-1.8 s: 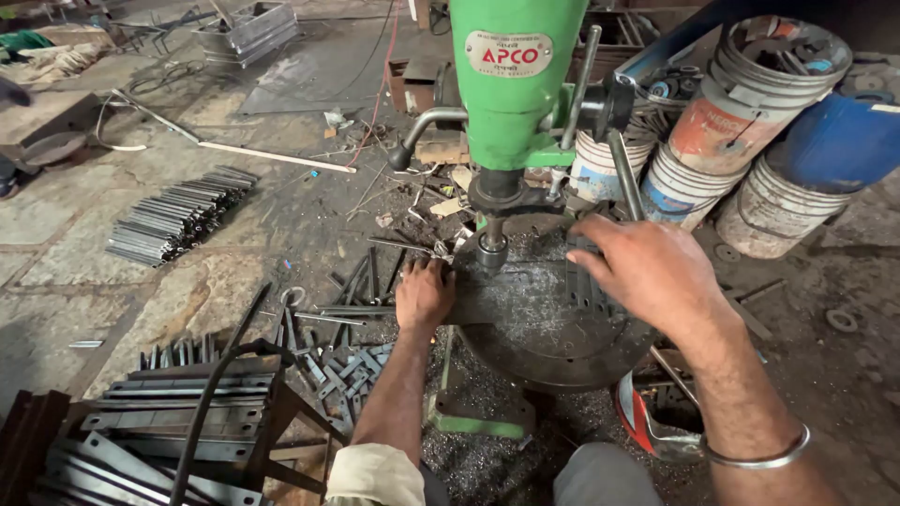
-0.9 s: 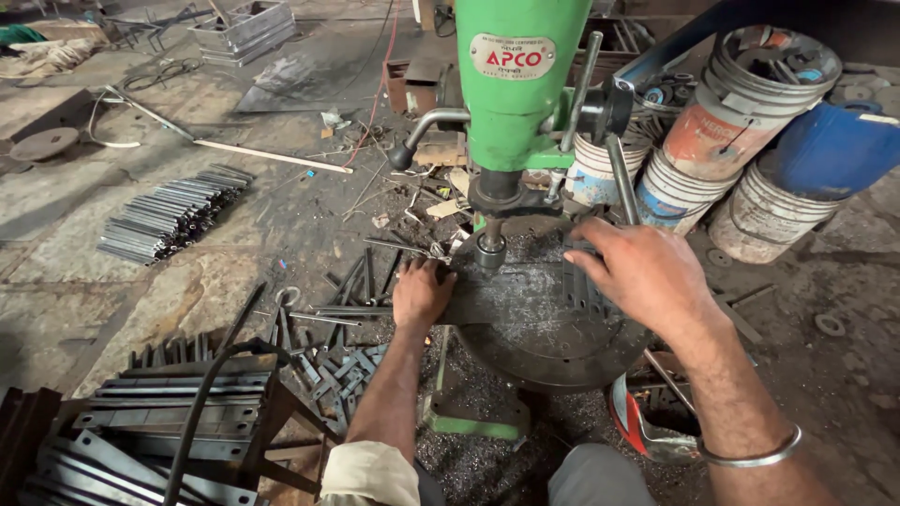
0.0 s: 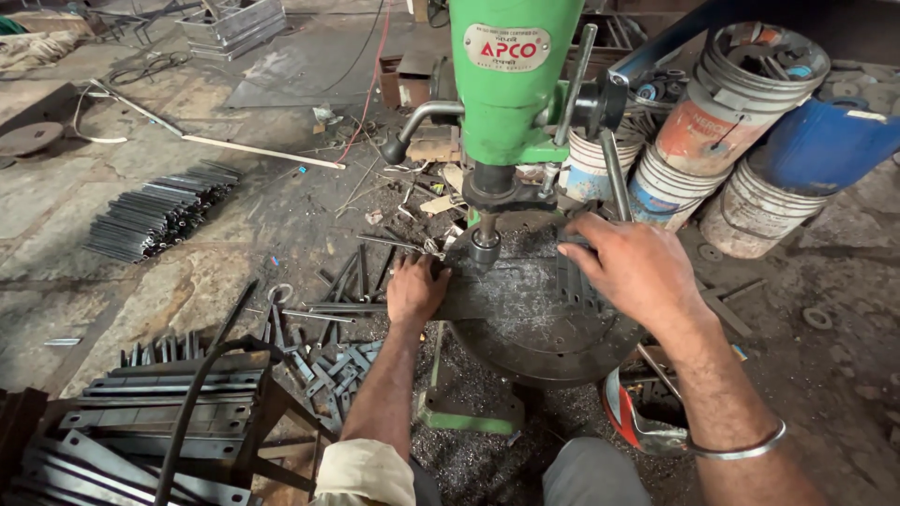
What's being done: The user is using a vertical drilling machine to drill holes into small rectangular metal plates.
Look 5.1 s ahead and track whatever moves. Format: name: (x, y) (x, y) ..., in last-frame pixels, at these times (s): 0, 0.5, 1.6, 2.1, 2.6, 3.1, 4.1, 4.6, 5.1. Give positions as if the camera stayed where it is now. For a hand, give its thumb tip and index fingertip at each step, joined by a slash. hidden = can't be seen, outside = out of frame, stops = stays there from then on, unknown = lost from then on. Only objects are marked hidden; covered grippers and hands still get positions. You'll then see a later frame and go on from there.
chrome drill press feed lever with black grip: (617, 181) (617, 180) (622, 181) (626, 184) (628, 182) (628, 183) (627, 186) (624, 189) (654, 160)
right hand: (559, 250)/(575, 232) (562, 249)/(578, 235) (568, 249)/(591, 241) (571, 250)/(590, 238) (574, 250)/(591, 239) (580, 247)/(593, 228) (610, 244)/(605, 232) (607, 246)/(606, 238) (657, 186)/(674, 158)

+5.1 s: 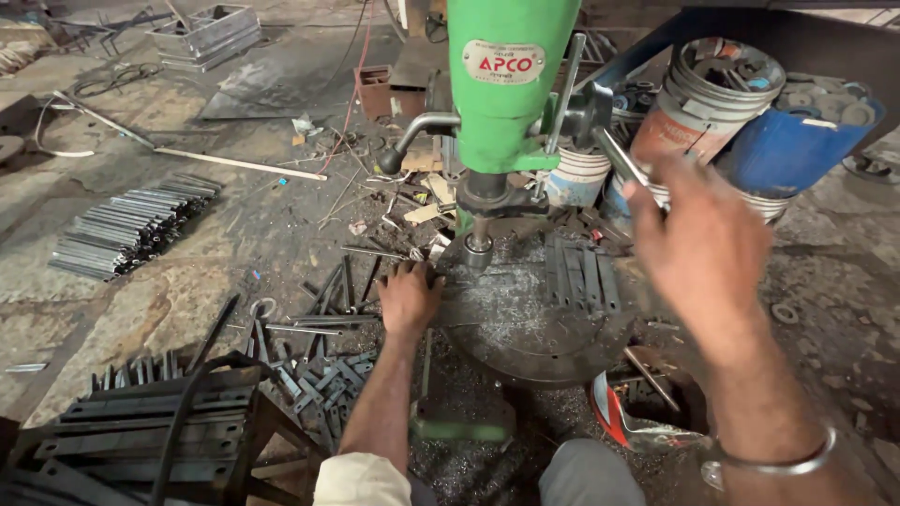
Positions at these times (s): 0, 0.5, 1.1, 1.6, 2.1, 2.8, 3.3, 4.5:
chrome drill press feed lever with black grip: (627, 166) (622, 154) (627, 154) (623, 162) (645, 167) (645, 167) (633, 152) (640, 153)
small rectangular metal plate: (467, 274) (474, 277) (488, 309) (457, 355) (420, 359) (575, 280) stops
small rectangular metal plate: (555, 271) (555, 271) (555, 271) (555, 271) (555, 271) (555, 271) (558, 271) (494, 300)
left hand: (443, 281)/(426, 269) (462, 292)/(451, 285) (457, 332)/(458, 322) (449, 391)/(453, 393) (440, 397)/(452, 402) (581, 300)/(559, 292) (575, 292)/(557, 287) (456, 295)/(457, 300)
right hand: (631, 190)/(646, 163) (617, 173)/(639, 153) (613, 170)/(639, 154) (613, 184)/(639, 171) (636, 187)/(658, 177) (627, 194)/(654, 181) (616, 192)/(641, 171) (622, 190)/(657, 170)

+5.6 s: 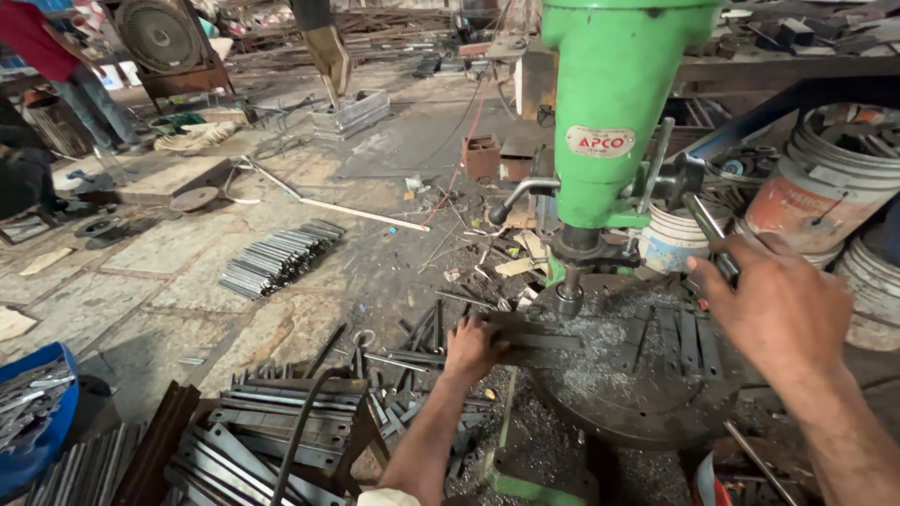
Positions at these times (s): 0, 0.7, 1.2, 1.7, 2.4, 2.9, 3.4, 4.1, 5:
small rectangular metal plate: (539, 340) (528, 336) (496, 332) (516, 329) (542, 331) (547, 332) (555, 342) (552, 332) (550, 332)
left hand: (505, 346)/(501, 325) (502, 343)/(495, 329) (466, 337)/(461, 325) (490, 330)/(483, 322) (518, 338)/(510, 325) (520, 337)/(511, 323) (526, 343)/(521, 337) (523, 337)/(511, 324) (532, 341)/(517, 325)
right hand: (692, 269)/(725, 256) (683, 270)/(710, 255) (678, 272)/(705, 255) (678, 272)/(705, 252) (679, 274)/(707, 259) (680, 275)/(711, 256) (681, 276)/(712, 260) (685, 276)/(715, 256) (690, 279)/(720, 262)

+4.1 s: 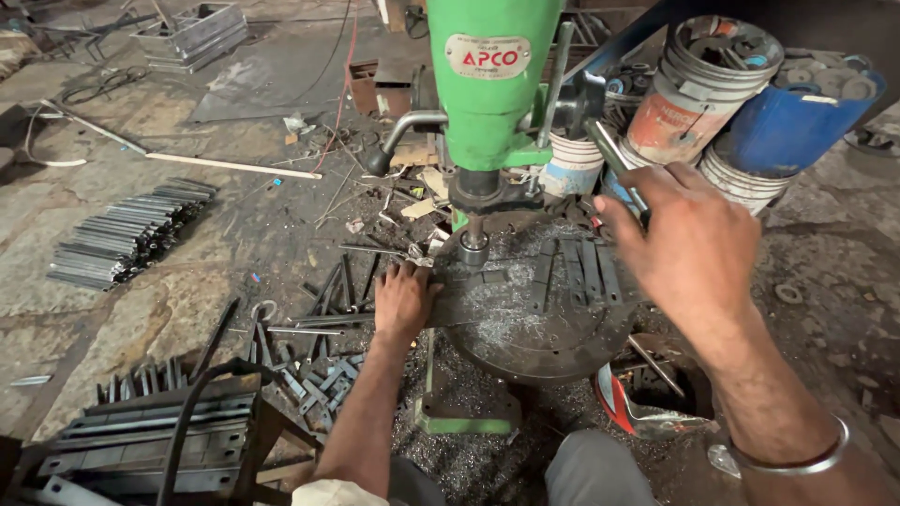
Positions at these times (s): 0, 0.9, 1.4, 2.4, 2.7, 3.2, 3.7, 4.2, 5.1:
chrome drill press feed lever with black grip: (617, 163) (623, 164) (633, 166) (605, 174) (619, 161) (600, 174) (609, 177) stops
right hand: (599, 205)/(629, 177) (604, 207)/(633, 184) (611, 201)/(641, 176) (590, 243)/(603, 216) (605, 224)/(632, 192) (596, 247)/(600, 224) (604, 249)/(608, 227) (608, 247)/(605, 231) (605, 242)/(606, 237)

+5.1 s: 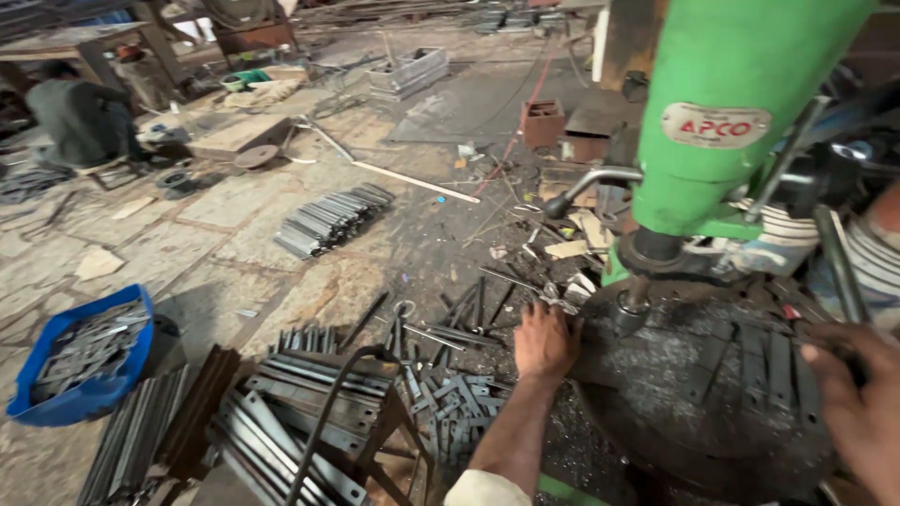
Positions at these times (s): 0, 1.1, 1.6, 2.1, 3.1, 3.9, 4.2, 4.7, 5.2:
left hand: (583, 322)/(558, 316) (580, 320)/(554, 317) (578, 320)/(552, 319) (568, 323)/(549, 320) (550, 322)/(543, 320) (564, 339)/(569, 322) (569, 340)/(575, 320) (567, 325)/(554, 309) (577, 346)/(558, 322)
right hand: (813, 349)/(816, 343) (809, 357)/(830, 339) (806, 359)/(824, 343) (798, 356)/(811, 337) (797, 359)/(811, 343) (797, 359)/(810, 344) (802, 362)/(813, 345) (803, 364)/(814, 346) (796, 361)/(810, 348)

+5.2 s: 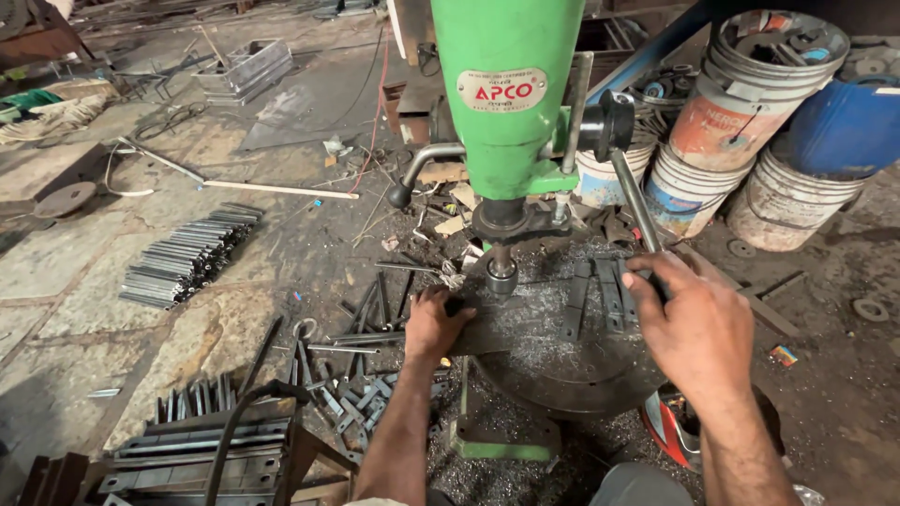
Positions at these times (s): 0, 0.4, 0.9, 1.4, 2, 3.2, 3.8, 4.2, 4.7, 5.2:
right hand: (626, 280)/(634, 266) (624, 279)/(631, 264) (633, 276)/(682, 218) (626, 280)/(641, 263) stops

